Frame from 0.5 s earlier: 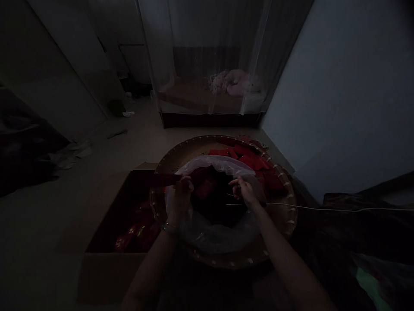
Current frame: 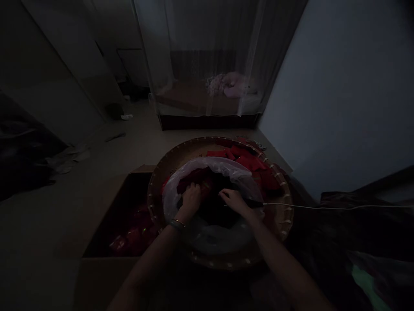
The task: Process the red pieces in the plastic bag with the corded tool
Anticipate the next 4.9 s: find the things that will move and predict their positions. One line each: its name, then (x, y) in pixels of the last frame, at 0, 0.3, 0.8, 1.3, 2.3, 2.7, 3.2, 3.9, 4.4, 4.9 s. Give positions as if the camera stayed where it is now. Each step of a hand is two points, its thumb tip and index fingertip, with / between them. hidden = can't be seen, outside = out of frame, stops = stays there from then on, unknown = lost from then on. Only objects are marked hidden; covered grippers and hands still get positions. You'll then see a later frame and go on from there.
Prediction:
red foil packet: (203, 189) (204, 187) (208, 190) (210, 195) (214, 189) (213, 193) (211, 194) (205, 193) stops
left hand: (198, 193)/(198, 190) (198, 191)/(199, 191) (206, 190)/(204, 184) (207, 195)/(207, 191) (205, 191)/(207, 188) (204, 189)/(207, 185) (208, 201)/(213, 191) (206, 198)/(207, 187) stops
right hand: (220, 193)/(219, 197) (218, 194)/(216, 190) (215, 193)/(209, 183) (216, 192)/(210, 182) (220, 189)/(219, 189) (217, 189)/(211, 192) (218, 188)/(211, 198) (221, 191)/(218, 184) stops

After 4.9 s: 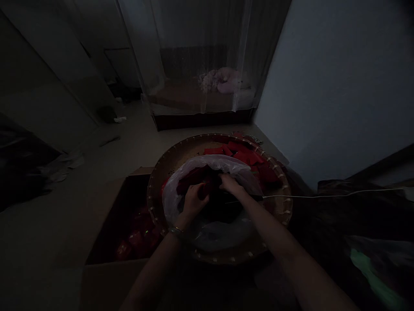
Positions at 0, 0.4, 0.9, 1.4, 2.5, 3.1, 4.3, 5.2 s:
right hand: (221, 186)/(217, 180) (214, 180)/(214, 172) (222, 177)/(214, 178) (226, 179)/(222, 177) (224, 186)/(222, 183) (230, 177)/(226, 174) (216, 190)/(210, 182) (222, 206)/(212, 197)

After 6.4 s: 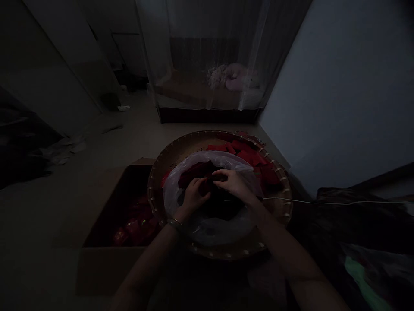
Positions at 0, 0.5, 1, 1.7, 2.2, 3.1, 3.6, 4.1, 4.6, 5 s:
red foil packet: (206, 187) (207, 187) (206, 188) (209, 188) (208, 186) (212, 185) (217, 185) (219, 195) (215, 195) (214, 192)
left hand: (208, 192)/(208, 180) (208, 192)/(208, 180) (209, 194)/(209, 181) (211, 195)/(210, 180) (210, 196)/(211, 179) (212, 192)/(210, 185) (214, 197)/(212, 195) (216, 208)/(217, 201) (216, 196)/(215, 197) (217, 204)/(216, 197)
right hand: (215, 182)/(211, 175) (213, 183)/(209, 179) (209, 187)/(208, 180) (215, 182)/(212, 181) (219, 177)/(214, 177) (218, 183)/(217, 176) (224, 176)/(223, 178) (217, 176)/(224, 185) (211, 184)/(215, 183) (214, 189)/(216, 188)

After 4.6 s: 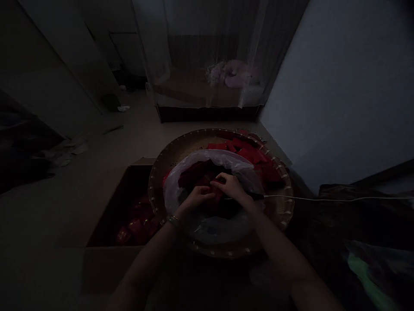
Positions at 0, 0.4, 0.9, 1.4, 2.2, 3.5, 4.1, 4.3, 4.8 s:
red foil packet: (215, 194) (214, 191) (215, 189) (214, 190) (217, 192) (213, 190) (213, 187) stops
black corded heat sealer: (250, 196) (250, 196) (250, 196) (250, 196) (250, 196) (250, 196) (250, 196) (242, 194) (246, 184)
left hand: (216, 195)/(215, 196) (218, 203)/(216, 196) (217, 203)/(216, 195) (216, 202)/(217, 194) (216, 205)/(219, 194) (217, 199)/(215, 191) (217, 200)/(215, 194) (217, 197)/(214, 189) (219, 199)/(217, 195)
right hand: (211, 183)/(215, 182) (214, 188)/(216, 187) (223, 178)/(221, 179) (227, 187)/(221, 188) unknown

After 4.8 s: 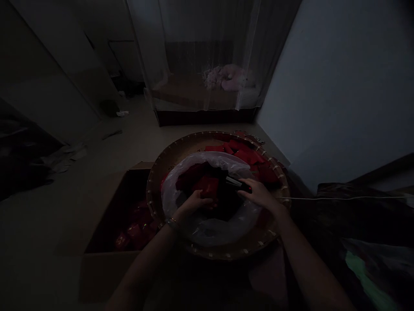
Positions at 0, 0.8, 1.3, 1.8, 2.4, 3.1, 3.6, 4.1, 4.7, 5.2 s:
red foil packet: (210, 188) (218, 199) (220, 197) (219, 196) (219, 197) (210, 183) (220, 194) (160, 187) hidden hidden
black corded heat sealer: (241, 185) (238, 188) (242, 185) (239, 187) (239, 187) (241, 192) (248, 201) stops
left hand: (216, 201)/(215, 197) (219, 212)/(217, 212) (218, 210)/(216, 213) (219, 208)/(219, 208) (218, 209)/(219, 210) (213, 195)/(212, 195) (217, 208)/(216, 208) (193, 180)/(195, 178) (194, 191)/(196, 190) (204, 189)/(207, 188)
right hand: (239, 191)/(237, 181) (228, 190)/(225, 183) (233, 186)/(230, 180) (230, 189)/(228, 183) (229, 188)/(228, 183) (236, 196)/(236, 187) (222, 177)/(226, 184) (230, 172)/(222, 177) (217, 187)/(215, 192) (217, 189)/(213, 181)

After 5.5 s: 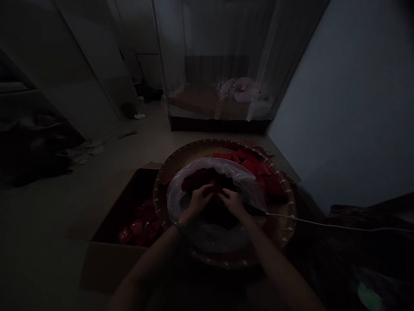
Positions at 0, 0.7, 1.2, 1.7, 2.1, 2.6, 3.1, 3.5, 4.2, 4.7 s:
left hand: (213, 193)/(214, 186) (211, 195)/(212, 191) (210, 195)/(213, 191) (209, 193)/(211, 189) (210, 195)/(213, 190) (212, 196)/(215, 193) (211, 193)/(212, 193) (206, 187)/(206, 184) (210, 195)/(209, 181) (208, 201)/(212, 189)
right hand: (219, 193)/(215, 192) (220, 193)/(216, 184) (219, 193)/(217, 187) (219, 194)/(214, 185) (218, 194)/(216, 188) (216, 194)/(218, 197) (220, 191)/(222, 197) (220, 192)/(217, 191) (221, 190)/(213, 191) (226, 186)/(215, 196)

